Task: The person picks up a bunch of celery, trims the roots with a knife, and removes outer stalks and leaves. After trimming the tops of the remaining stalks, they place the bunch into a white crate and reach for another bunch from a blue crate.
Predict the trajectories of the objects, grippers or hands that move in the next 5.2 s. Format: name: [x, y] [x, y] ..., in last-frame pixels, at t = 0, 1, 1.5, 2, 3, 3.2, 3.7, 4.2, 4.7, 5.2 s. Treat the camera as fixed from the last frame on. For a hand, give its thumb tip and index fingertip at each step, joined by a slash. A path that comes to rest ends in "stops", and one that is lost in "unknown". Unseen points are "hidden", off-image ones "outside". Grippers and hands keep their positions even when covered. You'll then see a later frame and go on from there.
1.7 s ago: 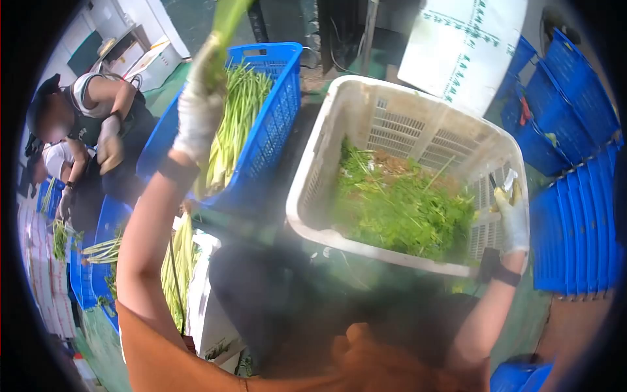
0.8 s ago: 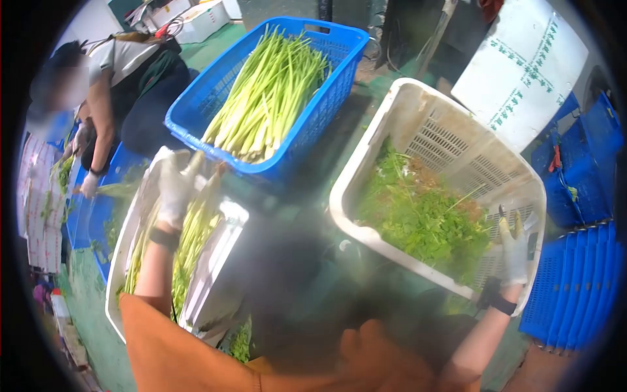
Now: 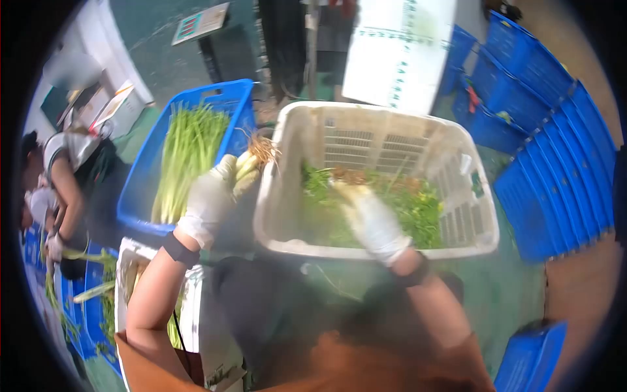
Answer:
small knife with white handle: [336, 184] [397, 183] [425, 183] [416, 190] [398, 204] [410, 185] [436, 191] [493, 210] [558, 220] [486, 198]
leafy celery bunch: [204, 201] [341, 143] [406, 197] [352, 201] [352, 205] [349, 208] [333, 200] [333, 189] [343, 185] [343, 196]
left hand: [231, 160]/[244, 157] [441, 207]/[440, 181] [391, 242]/[392, 206] [361, 220]/[362, 210] [357, 226]/[362, 215] [356, 221]/[362, 212] [340, 203]/[348, 198] [336, 184]/[338, 182] [355, 181]/[356, 180] [354, 192]/[359, 185]
right hand: [344, 205]/[344, 181] [370, 171]/[355, 182] [410, 179]/[395, 167] [419, 167]/[395, 170] [398, 174]/[383, 183] [394, 180]/[387, 189] [432, 174]/[417, 176] [524, 178]/[512, 173] [559, 194]/[553, 189] [456, 174]/[453, 175]

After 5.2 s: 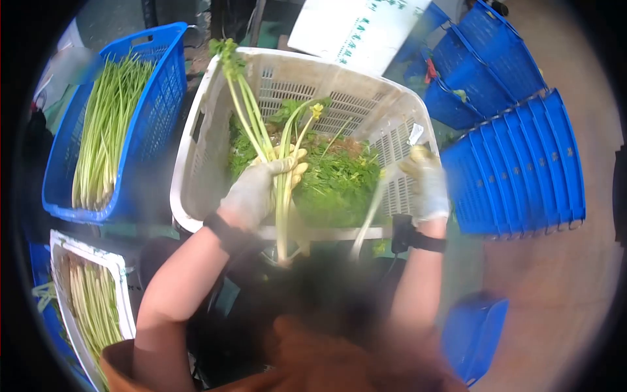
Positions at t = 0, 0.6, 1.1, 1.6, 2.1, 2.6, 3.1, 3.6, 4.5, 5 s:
small knife with white handle: [458, 189] [351, 148] [420, 181] [465, 206] [417, 188] [335, 161] [390, 171] [388, 134] [358, 175] [364, 164]
leafy celery bunch: [276, 165] [303, 178] [255, 158] [254, 113] [197, 109] [256, 146] [259, 144] [293, 162] [296, 181] [299, 181]
left hand: [291, 160]/[297, 151] [316, 195]/[322, 177] [266, 146]/[262, 130] [279, 102]/[263, 71] [208, 93]/[202, 72] [272, 144]/[281, 133] [275, 146]/[277, 122] [299, 176]/[305, 158] [301, 186]/[312, 178] [309, 184]/[322, 175]
right hand: [418, 149]/[412, 149] [325, 151]/[329, 146] [484, 166]/[475, 161] [484, 183]/[480, 175] [417, 150]/[409, 147] [311, 175]/[305, 170] [368, 165]/[360, 157] [386, 147]/[398, 128] [358, 150]/[335, 139] [343, 144]/[332, 122]

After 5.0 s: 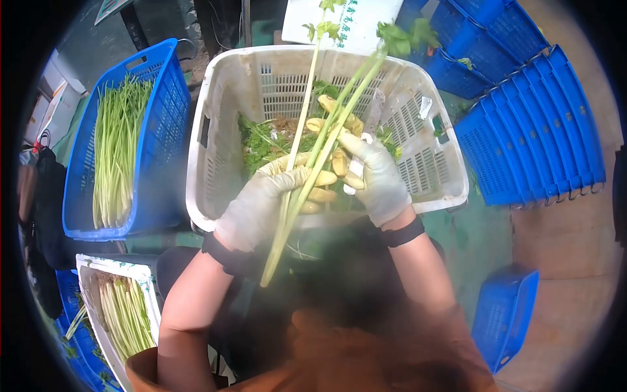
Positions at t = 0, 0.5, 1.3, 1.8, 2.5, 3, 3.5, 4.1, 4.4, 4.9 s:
small knife with white handle: [365, 140] [374, 138] [372, 111] [437, 115] [452, 95] [419, 104] [385, 115] hidden hidden hidden
leafy celery bunch: [302, 167] [278, 151] [245, 138] [314, 172] [321, 185] [288, 180] [103, 135] hidden hidden hidden
left hand: [311, 168]/[325, 158] [296, 131]/[309, 129] [258, 148]/[265, 124] [307, 212]/[319, 193] [321, 216]/[332, 204] [294, 197]/[301, 185] [91, 117]/[90, 117] [115, 298]/[102, 296] [115, 293]/[102, 295] [122, 307]/[118, 302]
right hand: [339, 124]/[327, 104] [363, 118]/[350, 116] [375, 115]/[378, 116] [454, 104]/[417, 87] [453, 97]/[448, 91] [424, 116]/[427, 104] [389, 112]/[383, 106] [356, 123]/[351, 114] [351, 126]/[347, 118] [344, 131]/[342, 122]

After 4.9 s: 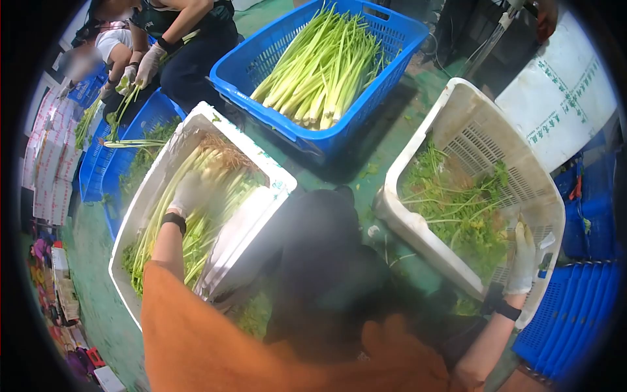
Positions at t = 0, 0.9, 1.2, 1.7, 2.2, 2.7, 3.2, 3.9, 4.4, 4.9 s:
small knife with white handle: hidden [503, 228] [556, 234] [521, 242] [527, 246] [534, 250] [541, 255] [556, 310] [566, 288] [518, 250]
slender celery bunch: [186, 201] [464, 203] [538, 204] [510, 240] [502, 235] [502, 224] [501, 220] [500, 198] [515, 169] [391, 77]
single celery stalk: hidden hidden hidden hidden hidden hidden [544, 234] [559, 289] [561, 276] [514, 202]
left hand: [208, 180]/[206, 173] [500, 222]/[498, 210] [534, 271]/[541, 263] [500, 267]/[494, 247] [496, 241]/[493, 253] [477, 262]/[482, 239] [492, 230]/[491, 228] [502, 204]/[505, 208] [514, 194]/[514, 178] [400, 89]/[400, 80]
right hand: [522, 225]/[520, 216] [500, 233]/[496, 227] [553, 238]/[533, 230] [530, 232]/[522, 217] [539, 230]/[537, 218] [523, 225]/[517, 220] [542, 236]/[547, 222] [563, 287]/[557, 282] [566, 276]/[569, 261] [505, 248]/[499, 229]

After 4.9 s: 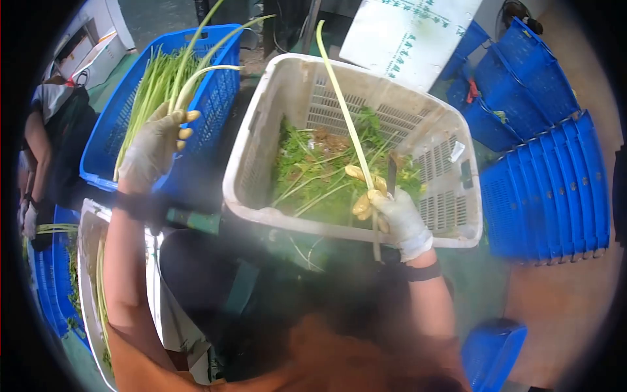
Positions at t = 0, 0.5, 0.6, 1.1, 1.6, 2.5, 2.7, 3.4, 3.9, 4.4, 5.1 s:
small knife with white handle: [391, 186] [367, 172] [404, 154] hidden hidden hidden [315, 176] [360, 180] [398, 184] [414, 165] [361, 187]
single celery stalk: [356, 142] [267, 123] [268, 127] [163, 87] hidden hidden hidden hidden hidden hidden hidden
thick leafy celery bunch: hidden hidden hidden hidden hidden [152, 197] [207, 190] [214, 193] [338, 154] [388, 180] [356, 179]
left hand: [183, 113]/[189, 101] [280, 121]/[296, 119] [273, 122]/[288, 118] [172, 75]/[188, 69] [81, 194]/[81, 200] [197, 165]/[203, 155] [267, 175]/[278, 154] [280, 182]/[299, 154] [381, 261]/[411, 252] [368, 226]/[357, 199] [336, 221]/[342, 210]
right hand: [370, 192]/[356, 177] [356, 170]/[353, 134] [382, 146]/[404, 125] [350, 177]/[356, 198] [342, 189]/[354, 201] [295, 198]/[289, 177] [313, 192]/[317, 172] [338, 195]/[341, 186] [417, 152]/[363, 140] [395, 159]/[389, 152] [363, 182]/[344, 168]

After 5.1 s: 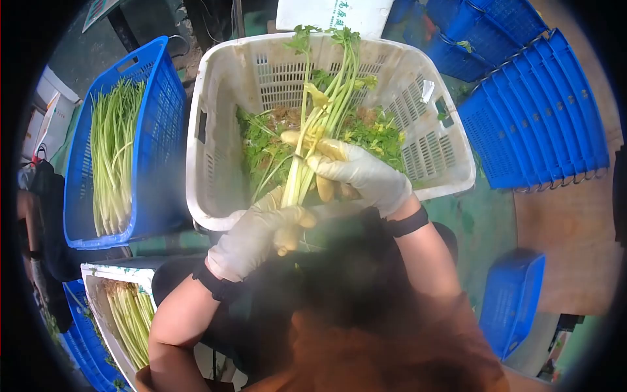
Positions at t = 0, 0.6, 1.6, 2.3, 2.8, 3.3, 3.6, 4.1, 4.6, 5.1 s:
small knife with white handle: [315, 165] hidden hidden [376, 145] [363, 108] [371, 108] [389, 105] [390, 121] [384, 131] [410, 90]
thick leafy celery bunch: [309, 157] [303, 169] [287, 176] [345, 189] [317, 171] [320, 178] [309, 182] [339, 169] [317, 164] [331, 159]
left hand: [299, 211]/[307, 194] [275, 187]/[310, 197] [286, 201]/[291, 207] [316, 259]/[316, 218] [325, 212]/[337, 194] [322, 198]/[340, 191] [322, 214]/[325, 188] [319, 222]/[326, 201] [319, 191]/[322, 177] [323, 206]/[329, 201]
right hand: [313, 159]/[292, 147] [315, 142]/[309, 157] [362, 147]/[364, 112] [376, 110]/[353, 117] [341, 96]/[320, 84] [351, 103]/[337, 105] [370, 102]/[354, 104] [391, 89]/[375, 94] [392, 89]/[367, 97] [422, 77]/[405, 76]

